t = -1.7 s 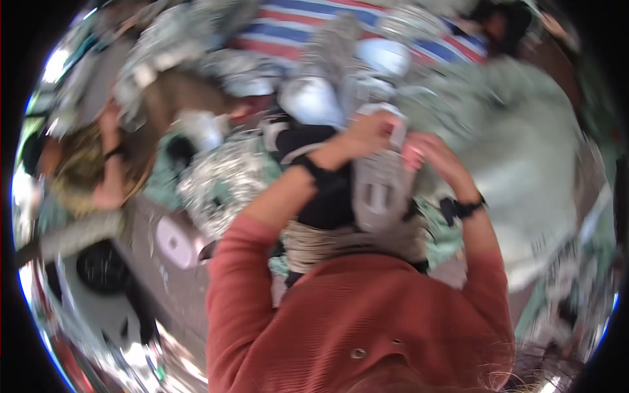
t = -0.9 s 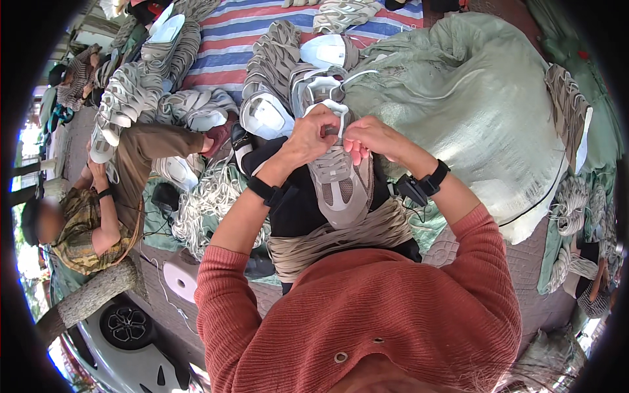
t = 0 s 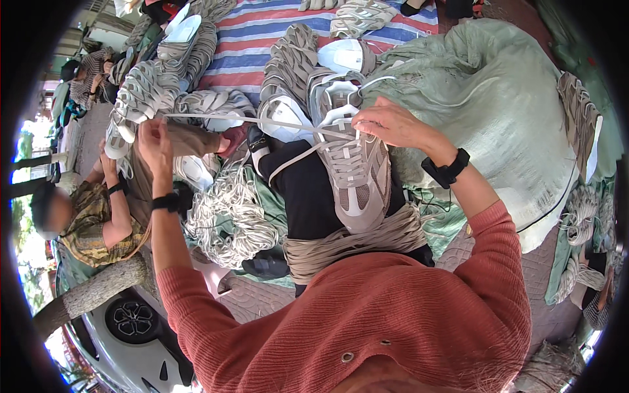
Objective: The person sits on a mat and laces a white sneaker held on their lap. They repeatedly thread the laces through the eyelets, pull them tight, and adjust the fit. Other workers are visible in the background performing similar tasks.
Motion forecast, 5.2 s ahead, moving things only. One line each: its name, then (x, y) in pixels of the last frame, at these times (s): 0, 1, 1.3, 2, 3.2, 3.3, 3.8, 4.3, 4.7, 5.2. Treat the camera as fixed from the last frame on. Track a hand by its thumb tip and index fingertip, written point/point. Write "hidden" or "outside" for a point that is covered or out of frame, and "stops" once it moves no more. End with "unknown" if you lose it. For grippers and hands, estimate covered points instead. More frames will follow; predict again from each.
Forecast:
beige sneaker upper: (357, 172) (353, 169) (353, 169) (348, 185) (350, 173) (352, 174) (354, 176) (357, 176) (356, 169) (362, 171)
flat beige shoelace: (319, 136) (333, 142) (331, 140) (316, 157) (345, 151) (345, 151) (345, 155) (343, 155) (351, 144) (353, 150)
left hand: (163, 120)/(160, 122) (195, 106)/(199, 109) (190, 105)/(192, 107) (215, 177)/(219, 173) (320, 142)/(320, 144) (318, 145)/(316, 147) (322, 142)/(320, 148) (315, 166)/(311, 158) (319, 149)/(318, 141) (322, 157)/(322, 149)
right hand: (361, 129)/(357, 125) (365, 126)/(358, 120) (365, 129)/(361, 117) (345, 164)/(336, 167) (333, 133)/(329, 131) (337, 138)/(330, 133) (333, 141)/(325, 133) (329, 141)/(329, 135) (418, 76)/(410, 79) (387, 117)/(383, 124)

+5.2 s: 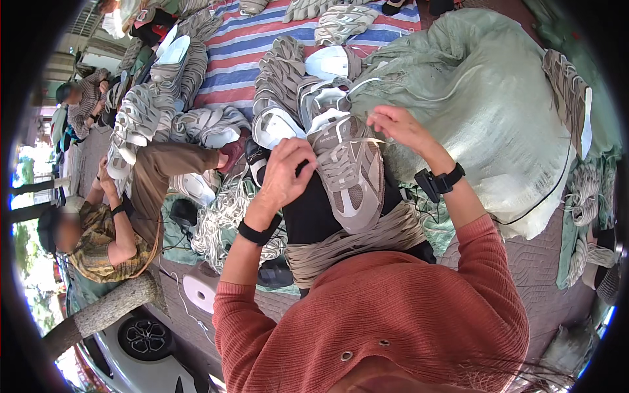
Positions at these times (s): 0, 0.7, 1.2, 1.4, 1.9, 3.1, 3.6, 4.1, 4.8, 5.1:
beige sneaker upper: (349, 172) (348, 171) (347, 172) (351, 174) (350, 175) (339, 178) (341, 174) (337, 175) (343, 173) (376, 143)
flat beige shoelace: (344, 153) (346, 150) (337, 152) (337, 155) (337, 154) (283, 174) (291, 158) (286, 170) (404, 118) (404, 118)
left hand: (313, 163)/(312, 156) (250, 159)/(251, 160) (285, 140)/(284, 137) (332, 138)/(331, 133) (337, 142)/(338, 136) (316, 161)/(318, 141) (313, 159)/(309, 155) (310, 160)/(296, 136) (303, 173)/(299, 153) (315, 166)/(325, 161)
right hand: (373, 118)/(371, 126) (358, 132)/(356, 139) (354, 134)/(355, 141) (353, 137)/(357, 145) (348, 137)/(361, 142) (350, 146)/(338, 136) (351, 133)/(352, 137) (351, 107)/(345, 102) (364, 99)/(357, 96) (393, 92)/(382, 92)

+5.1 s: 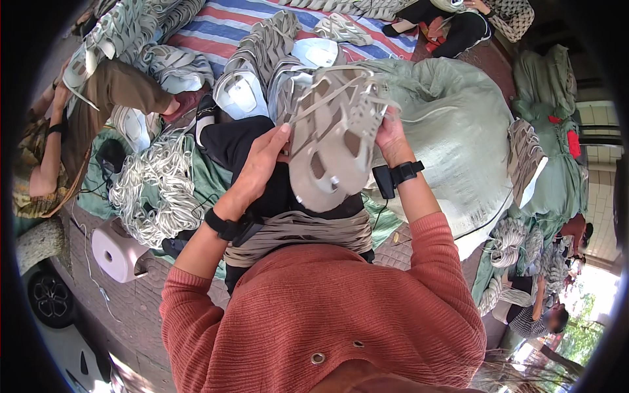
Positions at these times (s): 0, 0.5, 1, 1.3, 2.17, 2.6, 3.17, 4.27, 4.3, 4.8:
beige sneaker upper: (352, 133) (436, 105) (402, 114) (381, 116) hidden hidden hidden hidden hidden hidden
beige sneaker upper: (311, 162) (316, 152) (310, 140) (165, 86) (320, 145) (303, 138) (301, 140) (313, 149) stops
flat beige shoelace: hidden hidden hidden hidden hidden hidden hidden (301, 174) (301, 174) (222, 89)
left hand: (288, 133)/(297, 133) (279, 147)/(282, 149) (295, 103)/(280, 98) (176, 100)/(184, 105) (300, 132)/(273, 115) (320, 125)/(283, 88) (309, 176)/(296, 139) (302, 179)/(288, 182) (298, 170)/(284, 177) (101, 143)/(110, 156)
right hand: (378, 98)/(367, 94) (439, 97)/(427, 88) (443, 98)/(429, 88) (435, 91)/(426, 78) (348, 64)/(330, 63) (315, 74)/(308, 68) (292, 94)/(288, 88) (309, 165)/(309, 174) (310, 174)/(312, 184) (510, 107)/(517, 122)

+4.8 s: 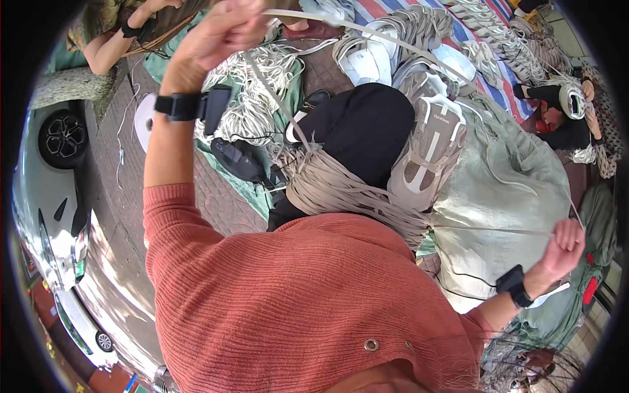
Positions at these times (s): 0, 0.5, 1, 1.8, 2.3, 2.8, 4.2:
flat beige shoelace: (423, 54) (464, 157) (447, 159) (427, 157) (423, 159) stops
left hand: (249, 4)/(247, 25) (450, 146)/(438, 141) (432, 148)/(428, 145) (423, 143)/(436, 115) (415, 149)/(427, 116) (412, 147)/(417, 130) (412, 151)/(411, 142)
right hand: (578, 231)/(575, 245) (515, 161)/(508, 146) (466, 172)/(464, 169) (441, 160)/(443, 157) (441, 163)/(443, 161) (436, 164)/(439, 161) (430, 159)/(430, 160)

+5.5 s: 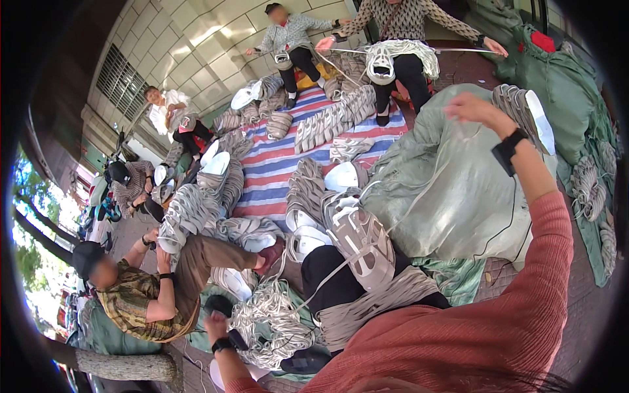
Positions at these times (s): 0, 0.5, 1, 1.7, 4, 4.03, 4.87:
flat beige shoelace: (362, 253) (351, 260) (330, 243) (334, 243) (299, 173) (309, 196) (295, 189)
left hand: (207, 307)/(212, 314) (306, 209)/(312, 206) (271, 231)/(278, 236) (296, 202)/(304, 199) (280, 225)/(286, 235) (292, 229)/(298, 237) (282, 209)/(290, 218)
right hand: (447, 115)/(450, 120) (313, 222)/(306, 214) (345, 184)/(342, 190) (320, 175)/(314, 176) outside/(353, 1) (365, 3)/(351, 7) (339, 32)/(333, 37)

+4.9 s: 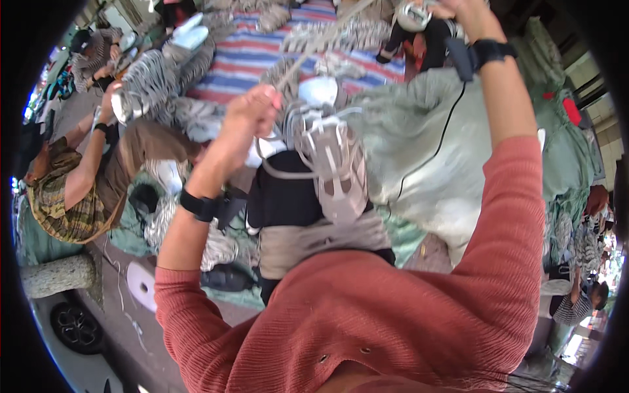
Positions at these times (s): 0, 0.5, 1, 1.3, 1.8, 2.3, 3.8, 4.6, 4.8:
beige sneaker upper: (337, 171) (337, 171) (344, 176) (342, 174) (342, 174) (385, 187) (338, 180) stops
flat beige shoelace: (290, 74) (286, 104) (304, 106) (303, 100) (299, 87) (302, 96) (333, 172) stops
left hand: (270, 89)/(275, 104) outside unknown
right hand: outside (319, 129)/(311, 132) (335, 168)/(322, 170) (330, 170)/(323, 171) (323, 155)/(318, 151) (365, 110)/(358, 124) (331, 153)/(328, 152) (332, 166)/(327, 167) (337, 164)/(331, 165)

